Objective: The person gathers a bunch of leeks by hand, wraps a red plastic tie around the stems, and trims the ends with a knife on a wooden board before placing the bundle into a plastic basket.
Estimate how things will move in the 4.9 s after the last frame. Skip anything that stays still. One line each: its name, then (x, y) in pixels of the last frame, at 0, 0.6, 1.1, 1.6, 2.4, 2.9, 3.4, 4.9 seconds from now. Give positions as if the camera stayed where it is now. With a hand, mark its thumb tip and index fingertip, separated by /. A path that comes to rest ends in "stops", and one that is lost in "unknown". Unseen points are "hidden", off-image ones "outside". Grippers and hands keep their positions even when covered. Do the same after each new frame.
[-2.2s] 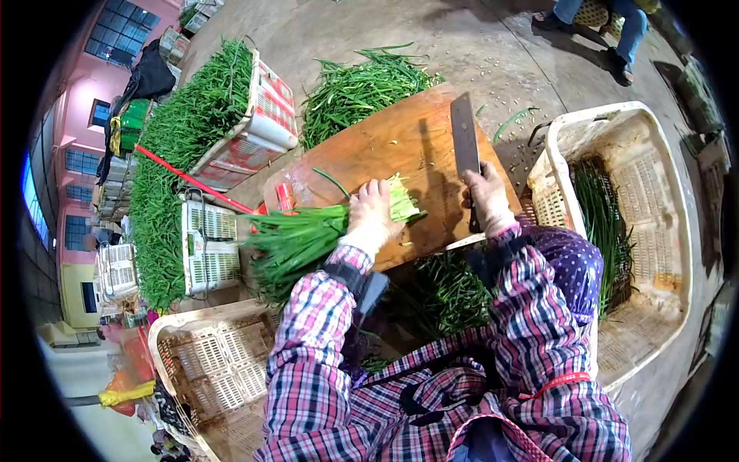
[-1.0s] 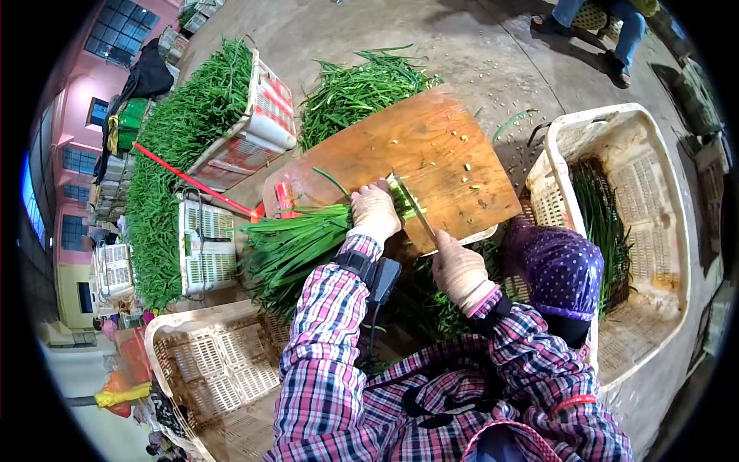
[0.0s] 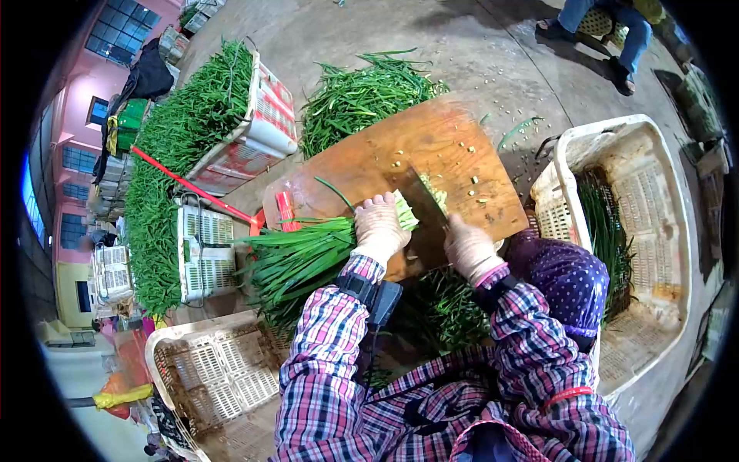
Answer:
bunch of leeks: (326, 246) (321, 248) (323, 290) (422, 351) (324, 376) (336, 384) (292, 412) (308, 372)
cleaver with black handle: (428, 199) (449, 179) stops
red plastic tie: hidden (366, 240) (388, 281) (407, 372) (269, 370) (260, 371) (237, 420) (281, 380)
pile of leek end trimmings: (438, 194) (476, 161) stops
left hand: (406, 229)/(389, 197) (374, 224)/(354, 201) (405, 290)/(381, 258) (427, 375)/(364, 322) (278, 406)/(283, 387) (269, 397)/(277, 381) (265, 428)/(263, 416) (315, 387)/(314, 389)
right hand: (452, 234)/(455, 227) (408, 268)/(408, 259) (413, 280)/(382, 276) (469, 360)/(426, 294) (414, 427)/(375, 369) (376, 393)/(347, 351) (259, 415)/(241, 395) (452, 280)/(453, 283)

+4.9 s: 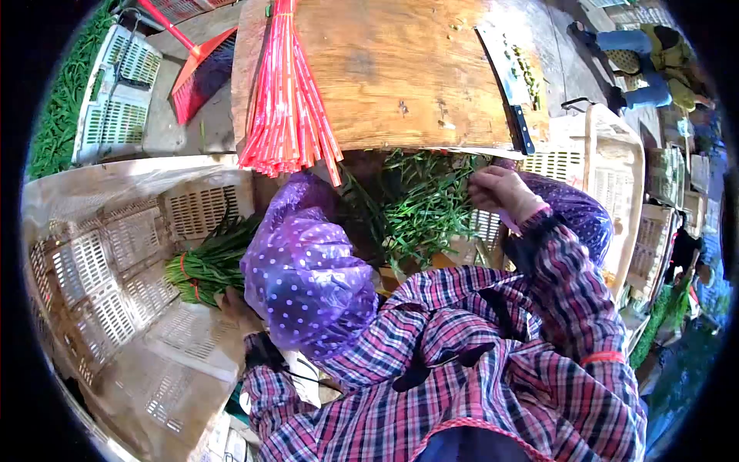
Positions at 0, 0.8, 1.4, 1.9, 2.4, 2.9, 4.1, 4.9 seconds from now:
bunch of leeks: (219, 263) (191, 269) stops
single leek: hidden hidden hidden (443, 235) (513, 318) (506, 287) (463, 285) (426, 109)
left hand: (228, 285)/(224, 288) (296, 348)/(289, 347) (280, 348)/(274, 345) (221, 373)/(205, 345) (586, 327)/(575, 303) (575, 266)/(555, 208) (439, 309)/(415, 287) (494, 235)/(467, 221)
right hand: (477, 174)/(473, 178) (380, 221)/(380, 210) (370, 214)/(372, 206) (450, 231)/(431, 220) (491, 292)/(479, 283) (515, 274)/(502, 251) (595, 261)/(601, 202) (421, 184)/(405, 178)

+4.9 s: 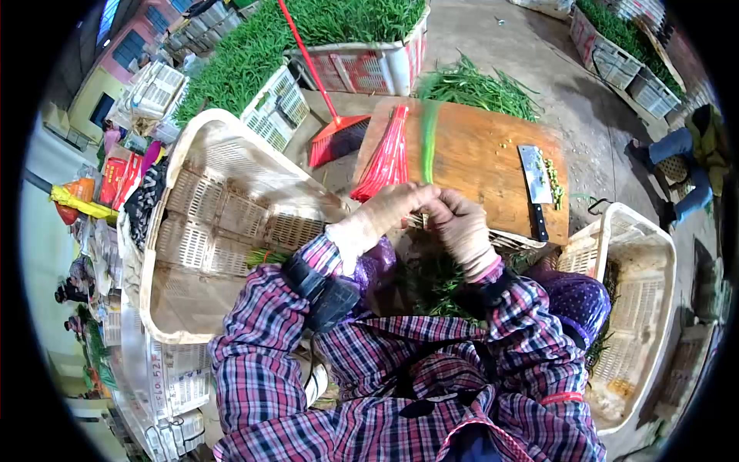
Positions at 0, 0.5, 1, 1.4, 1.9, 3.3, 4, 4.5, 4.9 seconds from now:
red plastic tie: hidden hidden hidden hidden hidden (486, 176) (492, 209) (477, 177) (480, 176)
single leek: (428, 156) (365, 135) (389, 141) (390, 136) (391, 143) (388, 112) (426, 110) (412, 96) (462, 153)
left hand: (445, 199)/(443, 207) (387, 143)/(395, 153) (405, 157)/(408, 167) (408, 158)/(409, 167) (405, 165)/(405, 174) (413, 120)/(427, 129) (443, 138)/(450, 159) (441, 115)/(445, 128) (476, 169)/(473, 182)
right hand: (430, 197)/(426, 198) (415, 236)/(416, 234) (405, 224)/(404, 229) (409, 229)/(407, 235) (402, 223)/(409, 229) (518, 267)/(517, 266) (546, 246)/(547, 251) (523, 190)/(525, 193) (520, 187)/(522, 191)

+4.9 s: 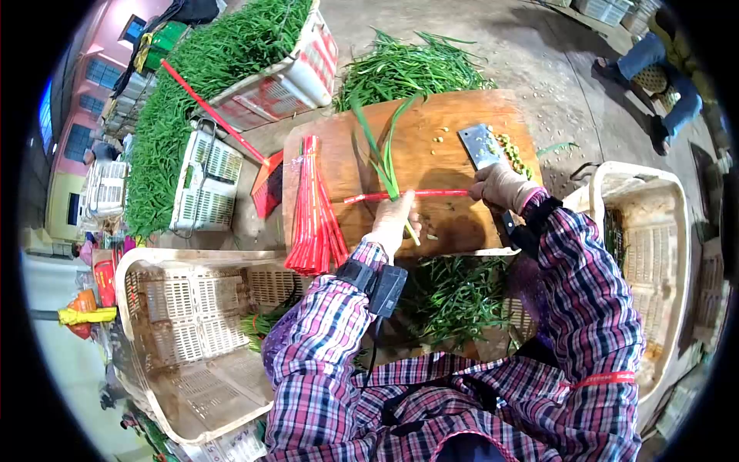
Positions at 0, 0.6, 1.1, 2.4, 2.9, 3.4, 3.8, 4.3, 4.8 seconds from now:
cleaver with black handle: (483, 150) (483, 150) (483, 150) (474, 150) (526, 145) (484, 121) stops
red plastic tie: (416, 194) (411, 201) (402, 201) (414, 196) (404, 202) (408, 203) (412, 201) (412, 200) (394, 188)
single leek: (387, 173) (391, 186) (391, 186) (391, 186) (391, 186) (391, 186) (391, 186) (396, 183) (409, 159)
left hand: (410, 186)/(413, 200) (354, 198)/(355, 204) (348, 206)/(354, 208) (354, 202)/(360, 211) (353, 204)/(360, 212) (355, 204)/(361, 216) (355, 202)/(362, 215) (354, 205)/(364, 216) (348, 188)/(353, 203)
right hand: (470, 191)/(476, 192) (470, 193)/(474, 193) (459, 181)/(465, 181) (478, 198)/(480, 171) (532, 177)/(530, 173) (504, 153)/(508, 139) (465, 177)/(468, 165) (409, 223)/(422, 223) (399, 219)/(415, 217)

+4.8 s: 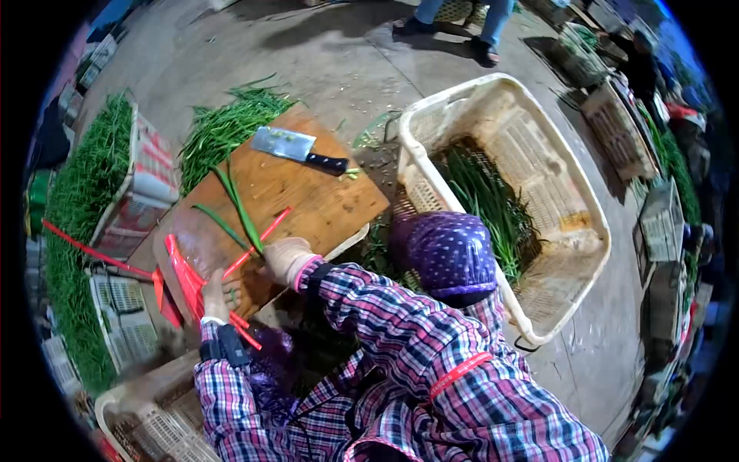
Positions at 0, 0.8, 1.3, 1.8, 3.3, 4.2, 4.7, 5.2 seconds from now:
red plastic tie: (256, 244) (238, 249) (226, 253) stops
single leek: (244, 216) (228, 227) (219, 233) stops
left hand: (218, 265)/(231, 275) (426, 102)/(429, 103) (480, 127)/(482, 128) (474, 136)/(477, 137) (476, 141)/(483, 144) stops
right hand: (262, 268)/(275, 258) (511, 252)/(510, 254) (473, 263)/(478, 263) (580, 180)/(576, 176) (506, 257)/(509, 253) (474, 284)/(487, 262) (473, 285)/(486, 256) (494, 257)/(490, 249)

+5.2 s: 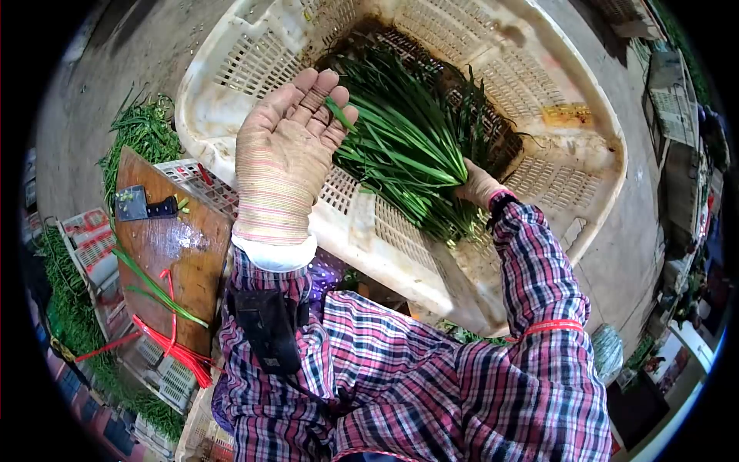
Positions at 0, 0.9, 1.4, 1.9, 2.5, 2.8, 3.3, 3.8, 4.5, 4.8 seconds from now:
bunch of leeks: (410, 139) (413, 126) (391, 148) (373, 162) (298, 144) (280, 138) (248, 172) (271, 149) (305, 398) outside
left hand: (287, 87)/(314, 73) (414, 156)/(403, 164) (420, 171)/(423, 172) (376, 147)/(392, 153) (282, 127)/(305, 102) (241, 122)/(300, 99) (232, 166)/(250, 166) (271, 213)/(324, 204) (338, 407)/(356, 359) outside/(181, 457)
right hand: (452, 177)/(445, 164) (464, 189)/(473, 157) (422, 246)/(434, 182) (454, 224)/(458, 170) (472, 219)/(463, 211) (467, 200)/(459, 198) (452, 196)/(455, 194) (425, 287)/(400, 199) outside/(210, 376) unknown

